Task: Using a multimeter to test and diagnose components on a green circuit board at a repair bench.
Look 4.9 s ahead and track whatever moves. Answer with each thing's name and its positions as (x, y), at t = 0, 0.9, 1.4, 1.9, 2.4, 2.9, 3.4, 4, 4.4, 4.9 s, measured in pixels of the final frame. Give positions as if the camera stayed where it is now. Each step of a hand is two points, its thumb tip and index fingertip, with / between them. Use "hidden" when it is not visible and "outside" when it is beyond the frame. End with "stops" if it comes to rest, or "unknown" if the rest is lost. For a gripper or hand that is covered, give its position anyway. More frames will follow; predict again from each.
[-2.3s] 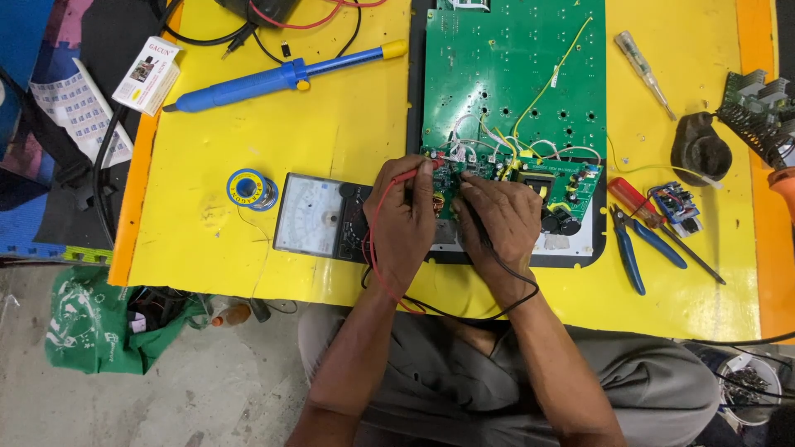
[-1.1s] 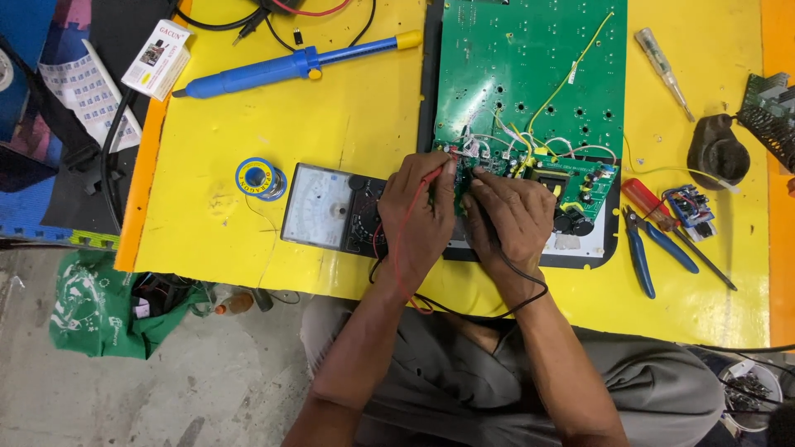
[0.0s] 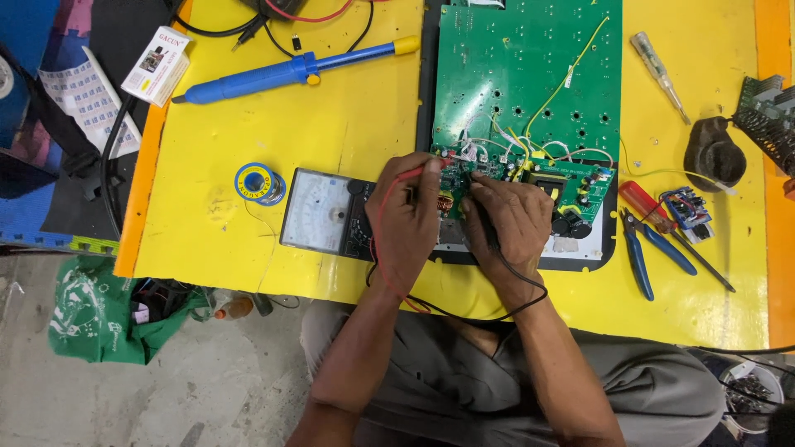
red multimeter probe: (424, 169) (423, 176) (426, 183) (431, 183) (431, 183) (436, 180) stops
black multimeter probe: (486, 222) (496, 208) (486, 223) (484, 219) stops
left hand: (433, 164)/(440, 152) (435, 169)/(435, 157) (443, 175)/(446, 161) (446, 173)/(447, 160) (448, 173)/(451, 162) (454, 165)/(453, 159) stops

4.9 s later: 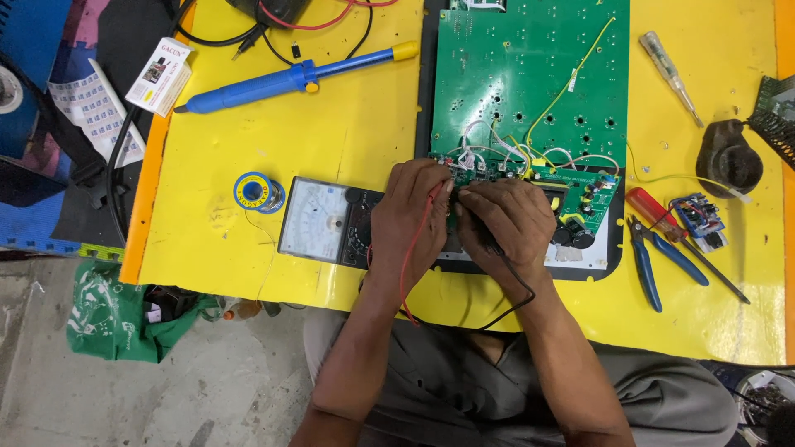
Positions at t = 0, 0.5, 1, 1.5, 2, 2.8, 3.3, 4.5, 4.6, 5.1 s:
red multimeter probe: (437, 189) (399, 194) (404, 191) stops
black multimeter probe: (481, 227) (493, 243) stops
left hand: (455, 175)/(454, 170) (418, 201)/(417, 193) (422, 199)/(424, 191) (426, 202)/(427, 193) (420, 201)/(425, 192) (421, 199)/(425, 191) stops
right hand: (456, 200)/(460, 190) (459, 221)/(461, 207) (455, 215)/(458, 208) (456, 214)/(461, 209) stops

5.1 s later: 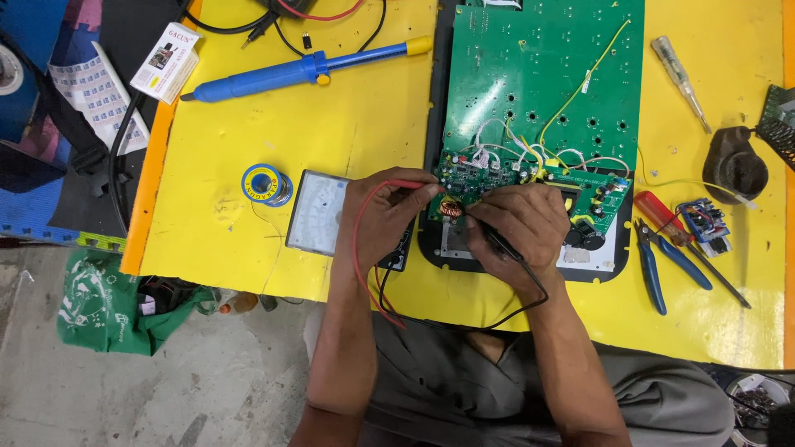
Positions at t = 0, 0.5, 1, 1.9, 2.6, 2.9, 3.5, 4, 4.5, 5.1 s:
red multimeter probe: (414, 185) (414, 185) (414, 184) (416, 188) (428, 193) stops
left hand: (431, 191)/(432, 182) (433, 191)/(433, 181) (433, 191)/(434, 182) (433, 196)/(436, 184) (442, 191)/(447, 178) (444, 193)/(446, 175) (448, 195)/(446, 178) stops

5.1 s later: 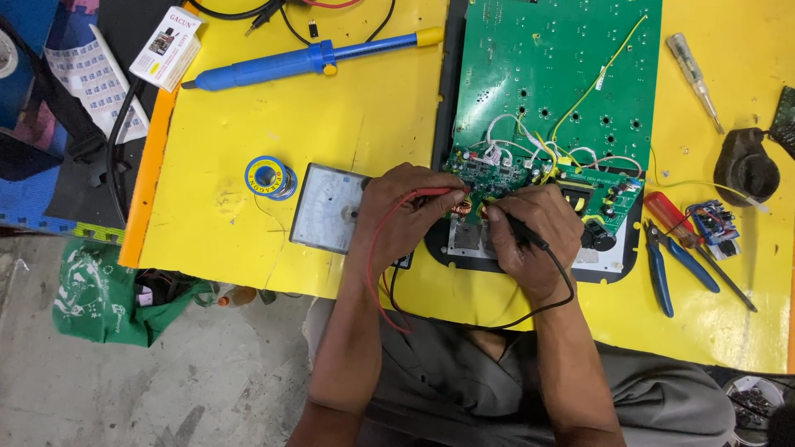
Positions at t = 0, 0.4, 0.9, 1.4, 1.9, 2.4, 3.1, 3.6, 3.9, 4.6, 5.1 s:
red multimeter probe: (439, 191) (439, 191) (440, 191) (438, 192) (448, 199) (457, 203) (455, 202) (454, 202) (455, 202) (455, 201) (463, 209)
black multimeter probe: (522, 228) (521, 228) (521, 228) (521, 228) (537, 229) (535, 227) (534, 228) (534, 228) (535, 228) (535, 229) (555, 260)
left hand: (458, 192)/(461, 175) (461, 193)/(464, 175) (461, 191)/(462, 173) (460, 192)/(461, 173) (466, 194)/(469, 183) (483, 203)/(479, 189) (481, 198)/(480, 186) (477, 196)/(478, 186) (477, 195)/(479, 185) (482, 199)/(480, 186) (499, 207)/(498, 194)
right hand: (489, 204)/(493, 201) (490, 204)/(493, 201) (488, 203)/(492, 200) (489, 202)/(490, 199) (510, 201)/(507, 201) (508, 200)/(507, 203) (508, 199)/(503, 200) (508, 199)/(505, 202) (507, 198)/(503, 200) (507, 199)/(505, 201) (525, 231)/(530, 225)

